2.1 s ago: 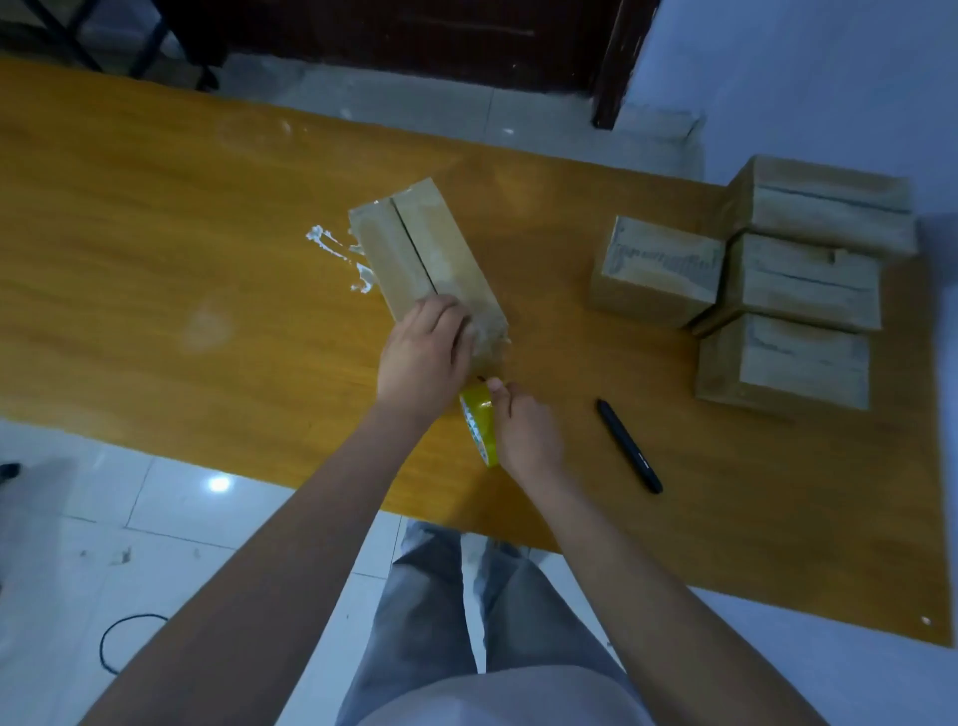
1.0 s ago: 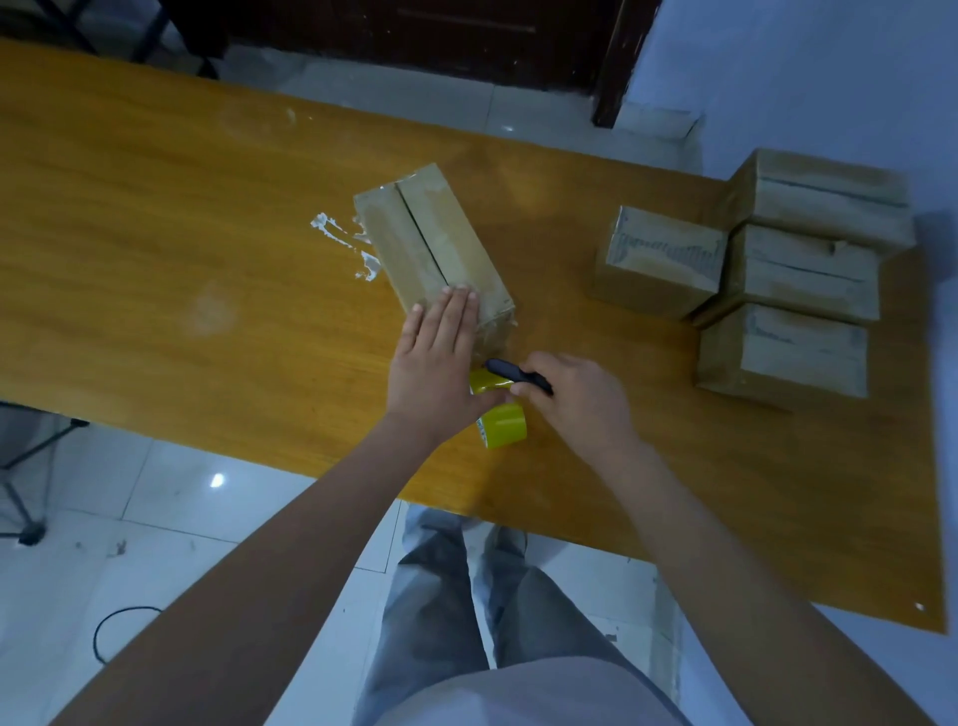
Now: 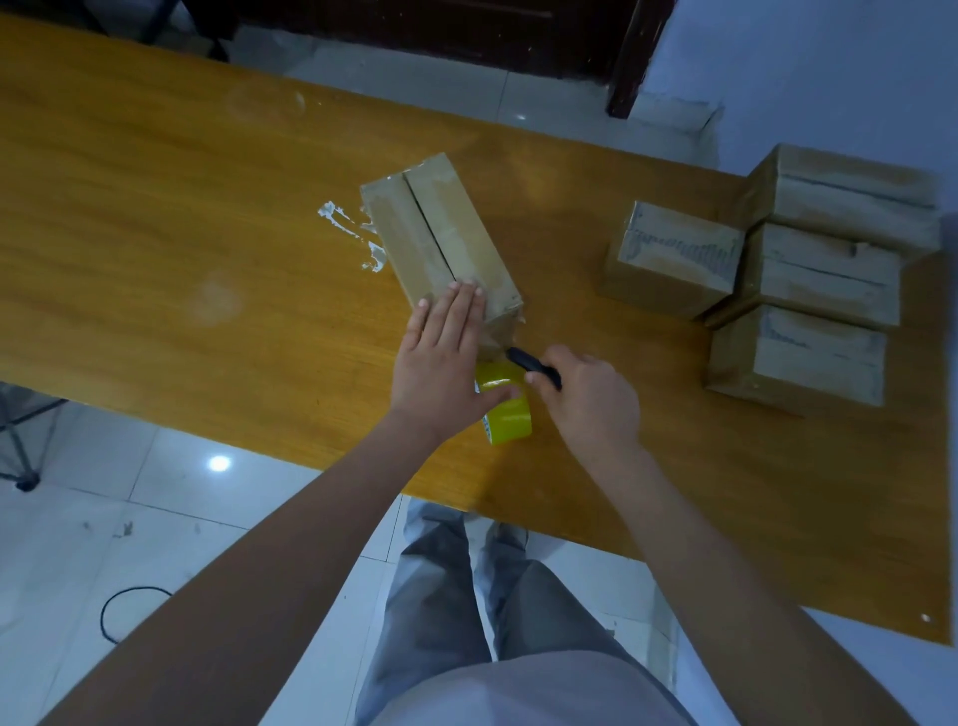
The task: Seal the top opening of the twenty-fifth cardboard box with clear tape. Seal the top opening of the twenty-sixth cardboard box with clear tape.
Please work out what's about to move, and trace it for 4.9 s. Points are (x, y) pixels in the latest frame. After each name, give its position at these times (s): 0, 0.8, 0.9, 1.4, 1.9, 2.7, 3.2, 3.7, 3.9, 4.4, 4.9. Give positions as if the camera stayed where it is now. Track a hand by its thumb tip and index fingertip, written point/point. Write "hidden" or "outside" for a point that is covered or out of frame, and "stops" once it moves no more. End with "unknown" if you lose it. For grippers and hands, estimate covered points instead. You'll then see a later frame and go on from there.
long cardboard box with yellow label: (442, 249) (440, 248) (439, 251) (437, 251) (417, 306) (441, 326) stops
yellow roll of clear tape: (503, 404) (507, 407) (507, 407) (507, 412) (563, 378) (585, 287) (554, 275) (512, 304) (536, 317) (485, 410) (494, 413)
black utility knife: (545, 371) (598, 390) stops
left hand: (519, 382)/(465, 291) (524, 384)/(468, 294) (523, 386)/(469, 291) (476, 321)/(474, 289) (525, 316)/(491, 275) (599, 189)/(577, 200) (529, 220)/(522, 229) (559, 117)/(538, 130) (555, 152)/(533, 164) (540, 225)/(521, 239) (533, 240)/(512, 252)
right hand: (532, 365)/(547, 365) (502, 377)/(494, 361) (501, 377)/(493, 366) (507, 391)/(504, 391) (561, 357)/(560, 356) (614, 194)/(617, 188) (553, 252)/(554, 249) (482, 221)/(514, 297) (518, 284)/(507, 327) (512, 351)/(510, 404) (511, 364)/(512, 404)

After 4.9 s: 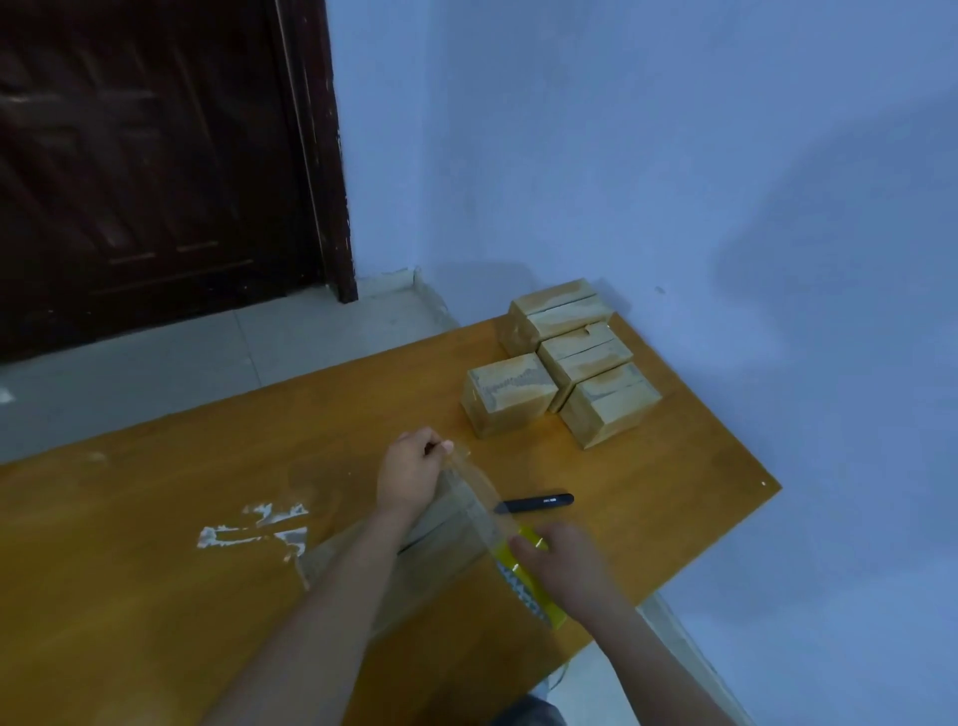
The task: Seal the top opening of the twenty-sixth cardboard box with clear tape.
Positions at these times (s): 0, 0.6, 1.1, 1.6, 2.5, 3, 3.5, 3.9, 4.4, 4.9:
long cardboard box with yellow label: (407, 551) (407, 551) (407, 551) (404, 547) (380, 520) stops
yellow roll of clear tape: (530, 578) (521, 570) (520, 575) (523, 571) (492, 566) (482, 566) (477, 576) (481, 574) stops
black utility knife: (536, 503) (536, 503) (536, 503) (536, 503) (536, 503) (536, 503) (536, 503) (532, 503) (546, 532) (527, 552)
left hand: (446, 441)/(440, 459) (439, 440)/(434, 458) (440, 442)/(435, 460) (440, 454)/(436, 470) (430, 417)/(432, 413) (455, 508)/(454, 485) (473, 547)/(448, 493) (475, 546)/(450, 483) stops
right hand: (510, 534)/(538, 561) (505, 530)/(538, 554) (502, 532)/(531, 559) (503, 531)/(536, 552) (477, 526)/(485, 559) (474, 551)/(468, 562) (468, 562)/(459, 560) (528, 511)/(538, 491) (533, 534)/(533, 521) (508, 549)/(507, 541)

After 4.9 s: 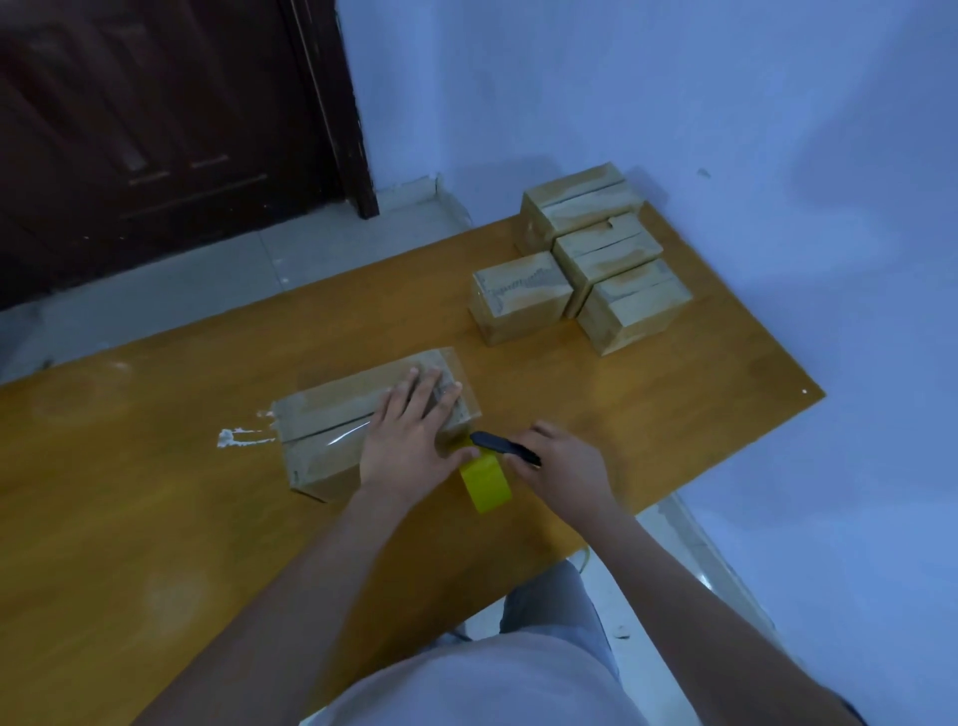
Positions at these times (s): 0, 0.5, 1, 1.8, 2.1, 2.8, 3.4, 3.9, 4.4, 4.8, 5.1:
long cardboard box with yellow label: (374, 425) (377, 424) (377, 426) (376, 427) (362, 425) stops
yellow roll of clear tape: (484, 477) (480, 475) (482, 479) (512, 483) (511, 479) (507, 484) stops
black utility knife: (512, 449) (534, 445) (530, 459) stops
left hand: (476, 446)/(452, 381) (480, 442)/(455, 373) (473, 436)/(455, 372) (464, 424)/(451, 377) (462, 435)/(434, 362) (453, 376)/(431, 359) (466, 376)/(450, 368) (472, 374)/(457, 386) (464, 381)/(448, 384) (448, 453)/(448, 437) (447, 458)/(441, 440)
right hand: (507, 451)/(507, 443) (530, 444)/(538, 438) (477, 444)/(472, 438) (523, 451)/(517, 450) (520, 445)/(513, 445) (515, 451)/(509, 452) (510, 450)/(503, 455) (510, 449)/(503, 454) stops

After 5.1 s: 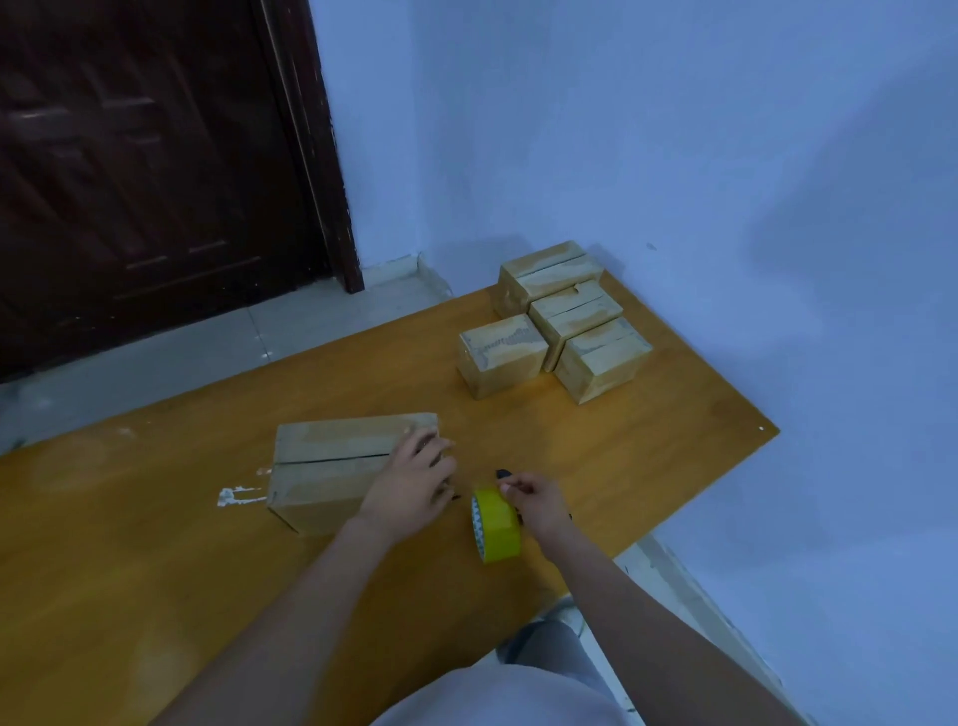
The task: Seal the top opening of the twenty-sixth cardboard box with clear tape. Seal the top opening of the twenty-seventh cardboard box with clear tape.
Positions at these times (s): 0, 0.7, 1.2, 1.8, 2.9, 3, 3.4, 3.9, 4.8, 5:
long cardboard box with yellow label: (359, 472) (349, 462) (339, 466) (355, 480) (357, 496) stops
yellow roll of clear tape: (495, 524) (495, 527) (495, 527) (492, 471) (464, 450) (465, 449) (474, 425) (467, 491) (457, 530) (455, 533)
left hand: (443, 500)/(438, 483) (426, 481)/(446, 474) (379, 434)/(385, 427) (364, 505)/(405, 438) (418, 434)/(416, 409) (445, 419)/(435, 413) (441, 373)/(427, 394) (408, 348)/(400, 363) (428, 403)/(422, 415) (430, 404)/(425, 416)
right hand: (502, 486)/(496, 489) (506, 488)/(498, 494) (503, 490)/(496, 496) (493, 433)/(485, 435) (452, 407)/(443, 410) (446, 407)/(435, 408) (468, 356)/(462, 347) (447, 432)/(477, 470) (443, 501)/(448, 528) (443, 503)/(456, 532)

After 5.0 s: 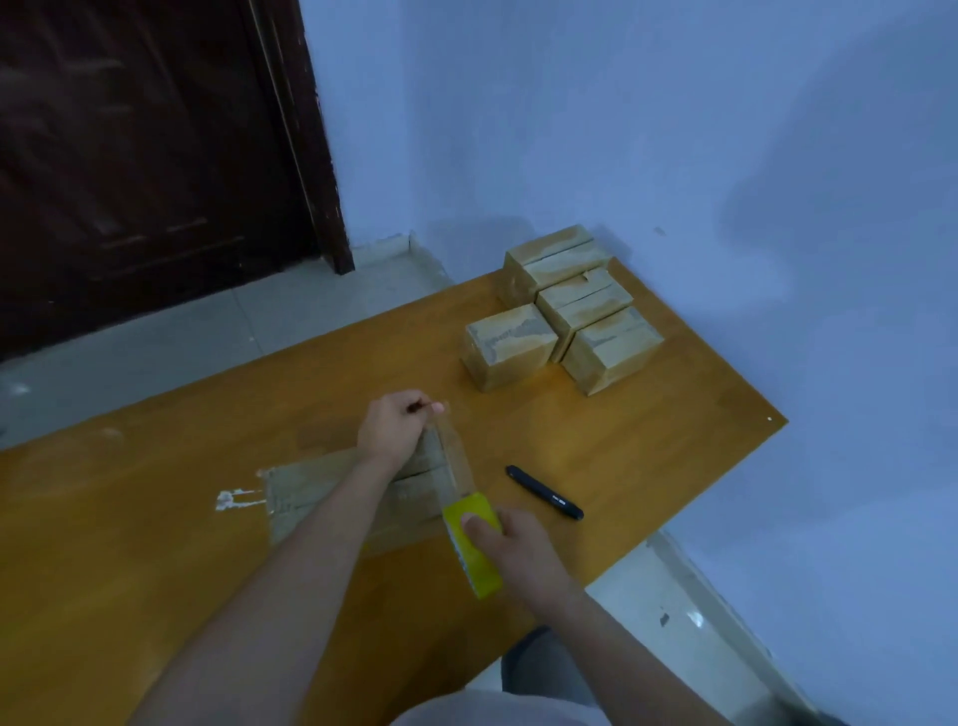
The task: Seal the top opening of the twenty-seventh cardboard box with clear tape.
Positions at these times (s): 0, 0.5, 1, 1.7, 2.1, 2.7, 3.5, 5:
long cardboard box with yellow label: (362, 497) (362, 497) (362, 497) (363, 492) (367, 494) (358, 492) (375, 472) (389, 459)
yellow roll of clear tape: (476, 545) (471, 567) (473, 567) (467, 560) (468, 558) (467, 555) (484, 498) (482, 523)
left hand: (440, 403)/(436, 416) (441, 404)/(436, 415) (449, 404)/(437, 418) (447, 411)/(437, 419) (445, 426)/(430, 429) (426, 403)/(412, 398) (457, 448)/(441, 430) (487, 488)/(455, 412)
right hand: (462, 513)/(478, 544) (450, 533)/(462, 562) (456, 535)/(465, 567) (449, 533)/(455, 561) (450, 530)/(459, 555) (451, 524)/(465, 547) (478, 479)/(471, 496) (554, 493)/(556, 496)

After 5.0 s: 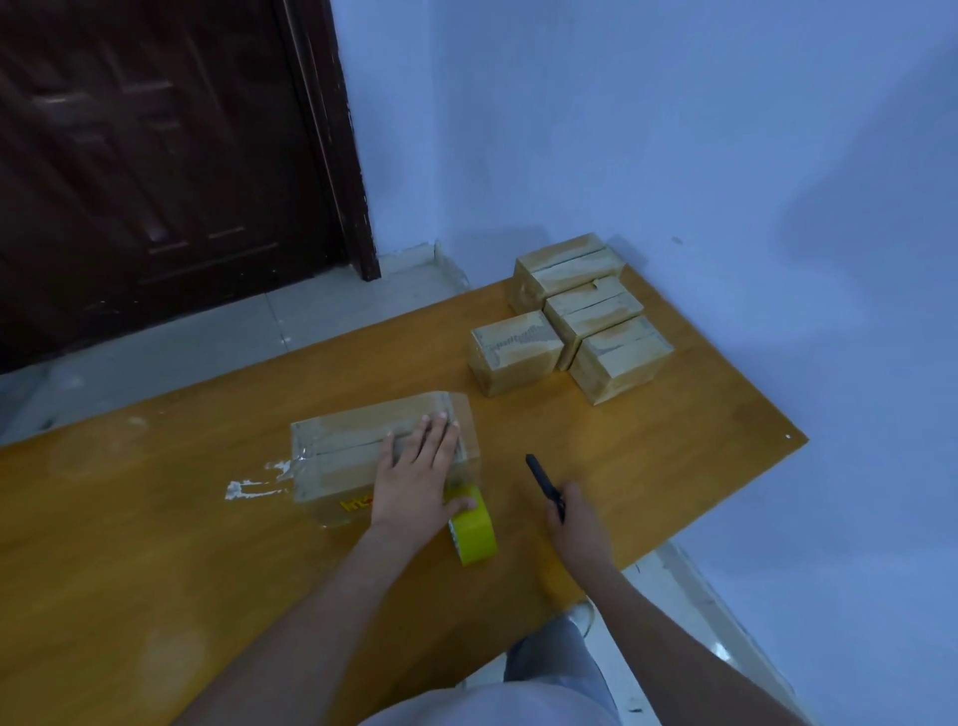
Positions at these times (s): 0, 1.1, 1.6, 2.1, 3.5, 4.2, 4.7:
yellow roll of clear tape: (472, 525) (471, 525) (473, 531) (467, 529) (508, 524) stops
left hand: (479, 490)/(451, 413) (480, 491)/(450, 414) (474, 481)/(453, 414) (467, 458)/(452, 411) (451, 460)/(442, 464) (469, 413)/(461, 412) (459, 439)/(445, 408)
right hand: (550, 501)/(552, 503) (543, 499)/(554, 490) (464, 493)/(460, 492) (464, 499)/(467, 503) (511, 495)/(510, 508) (503, 496)/(501, 506) (500, 496)/(499, 510)

